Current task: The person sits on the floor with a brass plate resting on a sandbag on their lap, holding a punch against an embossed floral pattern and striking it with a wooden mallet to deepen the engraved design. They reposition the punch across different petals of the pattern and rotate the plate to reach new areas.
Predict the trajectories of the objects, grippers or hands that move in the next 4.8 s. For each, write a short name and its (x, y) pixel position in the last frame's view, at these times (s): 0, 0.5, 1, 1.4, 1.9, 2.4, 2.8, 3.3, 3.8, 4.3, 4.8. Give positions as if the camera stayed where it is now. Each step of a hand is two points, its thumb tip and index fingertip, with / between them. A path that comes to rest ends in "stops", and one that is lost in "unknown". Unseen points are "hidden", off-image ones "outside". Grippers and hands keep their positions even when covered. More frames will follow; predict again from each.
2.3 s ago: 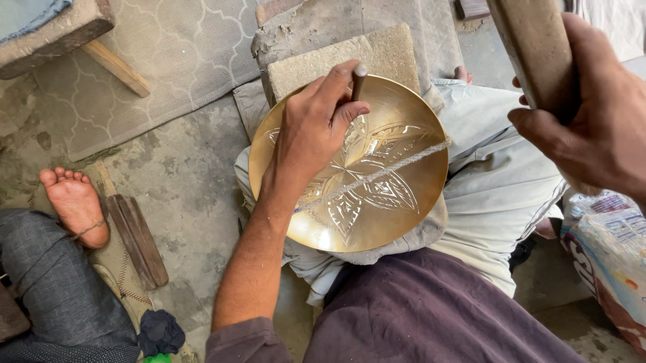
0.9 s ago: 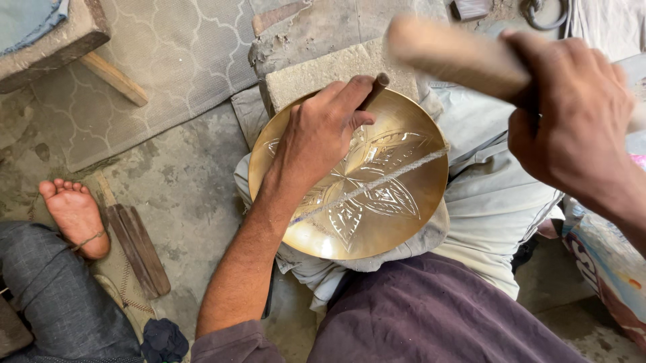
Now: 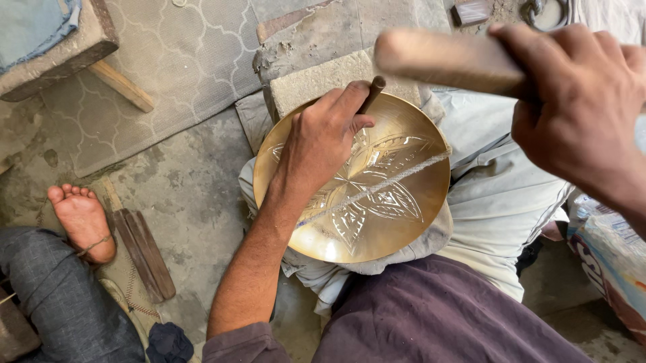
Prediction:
slim metal punch: (368, 99) (365, 98) (360, 98) (360, 98) (351, 100) (344, 99) (340, 94) (338, 96) (335, 99) (333, 101) (331, 103)
wooden bar mallet: (515, 71) (543, 61) (535, 53) (540, 46) (538, 32) (517, 19) (490, 18) (498, 11) (498, 11) (488, 3) (485, 8)
left hand: (373, 120)/(369, 87) (371, 119)/(362, 89) (367, 114)/(358, 82) (365, 115)/(358, 83) (364, 113)/(351, 83) (359, 107)/(342, 84) (359, 109)/(337, 89) (357, 108)/(335, 92) (355, 109)/(335, 103) (354, 108)/(333, 98) (352, 109)/(332, 105)
right hand: (522, 96)/(514, 31) (493, 90)/(515, 24) (517, 85)/(529, 29) (494, 76)/(514, 7) (497, 63)/outside (521, 44)/outside (503, 20)/outside (502, 37)/(503, 2) (477, 29)/(454, 7) (490, 26)/outside (476, 42)/(474, 11)

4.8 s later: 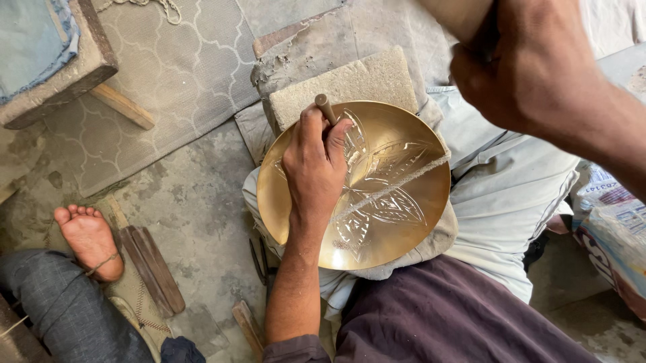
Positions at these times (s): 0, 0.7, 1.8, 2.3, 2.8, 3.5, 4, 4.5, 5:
slim metal punch: (329, 115) (331, 116) (327, 119) (266, 170) hidden hidden hidden hidden hidden
wooden bar mallet: (474, 20) (450, 26) (455, 10) (514, 109) (462, 196) (457, 223) (457, 223) (457, 223) (462, 219)
left hand: (350, 120)/(330, 117) (351, 123)/(329, 113) (348, 124)/(328, 122) (292, 170)/(279, 170) unknown
right hand: (467, 51)/(463, 22) (469, 42)/(459, 12) (459, 27)/(448, 1) (516, 122)/(521, 82) (455, 184)/(454, 176) (428, 192)/(427, 174) (425, 194)/(432, 159) (453, 163)/(442, 156) (436, 183)/(436, 169)

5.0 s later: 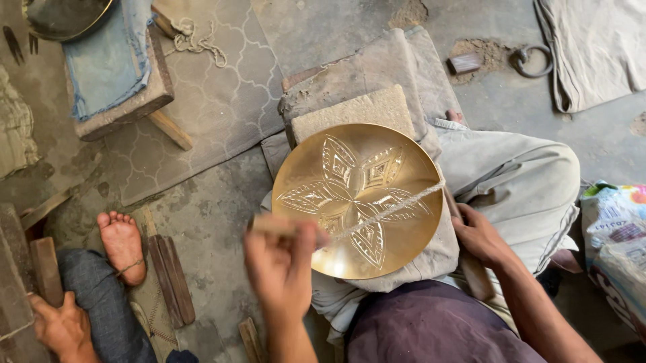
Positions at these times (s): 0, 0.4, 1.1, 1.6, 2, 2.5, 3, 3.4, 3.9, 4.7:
slim metal punch: hidden (314, 159) (340, 153) (379, 155) (369, 148) (350, 141) (345, 142) (321, 149) (333, 150) hidden
wooden bar mallet: (465, 247) (509, 177) (405, 110) (477, 185) (487, 155) (470, 108) (472, 101) (462, 113) (429, 96) (318, 150)
right hand: (439, 210)/(441, 199) (485, 200)/(508, 168) (433, 118)/(417, 93) (477, 192)/(488, 161) (475, 161)/(484, 137) (459, 126)/(459, 88) (462, 123)/(457, 97) (474, 127)/(461, 83) (437, 92)/(406, 68) (305, 163)/(266, 139)

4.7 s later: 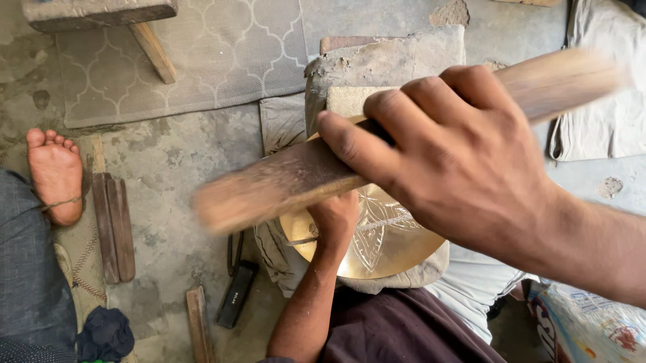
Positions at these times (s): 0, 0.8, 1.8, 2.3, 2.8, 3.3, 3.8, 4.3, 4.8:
slim metal punch: hidden (349, 132) (361, 126) (366, 126) (374, 123) (382, 130) (382, 124) stops
wooden bar mallet: (409, 141) (480, 78) (527, 70) (516, 111) (544, 132) (521, 126) (532, 127) (531, 120) (533, 111)
left hand: (346, 166)/(337, 177) (367, 142)/(353, 141) (373, 141)/(357, 110) (374, 138)/(364, 117) (387, 143)/(375, 108) (389, 145)/(386, 114) (389, 144)/(385, 110) (386, 142)/(379, 110) (387, 141)/(378, 111)
right hand: (369, 150)/(338, 107) (477, 84)/(450, 51) (528, 88)/(531, 27) (524, 111)/(514, 73) (530, 156)/(542, 87) (530, 143)/(537, 83) (524, 144)/(530, 96) (515, 140)/(532, 75) (515, 130)/(537, 59)

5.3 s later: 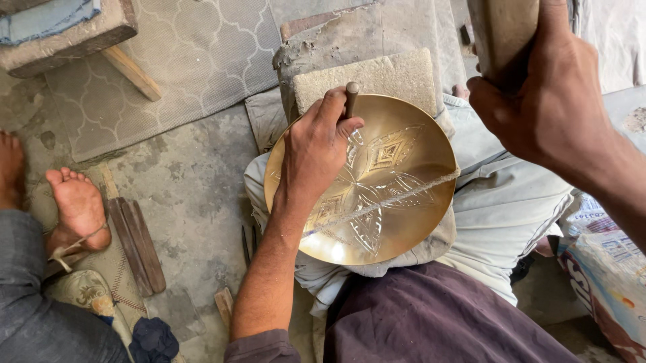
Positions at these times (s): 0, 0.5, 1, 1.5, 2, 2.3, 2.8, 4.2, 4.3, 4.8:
slim metal punch: (350, 103) (348, 103) (345, 103) (342, 101) (342, 104) (335, 103) (335, 98) (331, 107) (331, 110) (327, 111)
wooden bar mallet: (510, 50) (510, 44) (503, 31) (483, 25) (473, 44) (503, 21) (483, 18) (437, 35) (440, 37) (439, 42)
left hand: (364, 119)/(349, 91) (362, 118)/(345, 91) (359, 118)/(344, 91) (358, 115)/(338, 95) (356, 113)/(336, 97) (352, 113)/(331, 93) (353, 112)/(330, 96) (352, 118)/(330, 110) (350, 118)/(330, 111) (346, 119)/(326, 112)
right hand: (490, 75)/(507, 7) (491, 67)/(496, 8) (484, 62)/(500, 2) (483, 43)/(486, 19) (483, 44)/(477, 12) (482, 43)/(484, 6) (486, 48)/(480, 25) (478, 43)/(460, 34) (473, 42)/(464, 33) (480, 43)/(441, 16)

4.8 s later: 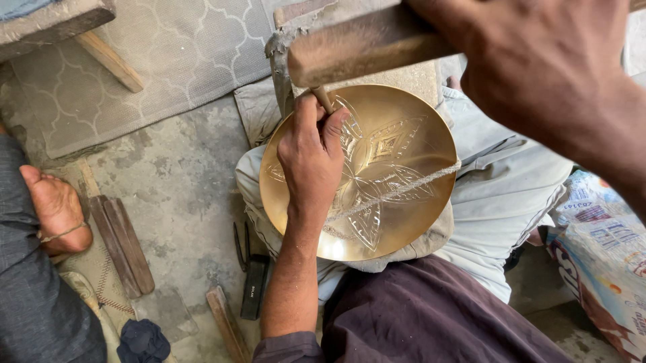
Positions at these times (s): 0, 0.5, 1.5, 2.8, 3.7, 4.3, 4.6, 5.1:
round engraved brass plate: (358, 172) (358, 172) (358, 172) (358, 172) (356, 170) (361, 165) (375, 162) (373, 160)
slim metal punch: (325, 102) (324, 106) (322, 107) (228, 237) (265, 230) (241, 190) (252, 199) (254, 202)
wooden bar mallet: (444, 28) (442, 32) (444, 33) (477, 203) (452, 225) stops
thin gray rope: (382, 198) (382, 198) (382, 198) (382, 198) (361, 194) (350, 139) (361, 133) (354, 138)
left hand: (346, 109)/(324, 103) (345, 112)/(323, 103) (344, 113)/(321, 110) (244, 228)/(224, 224) (284, 229)/(267, 222) (254, 188)/(237, 180) (270, 201)/(254, 193) (273, 204)/(259, 196)
right hand: (487, 30)/(447, 0) (480, 36)/(460, 15) (467, 33)/(435, 3) (474, 204)/(491, 183) (431, 178)/(436, 185) (446, 121)/(446, 120) (436, 89)/(445, 87) (444, 175)/(451, 171)

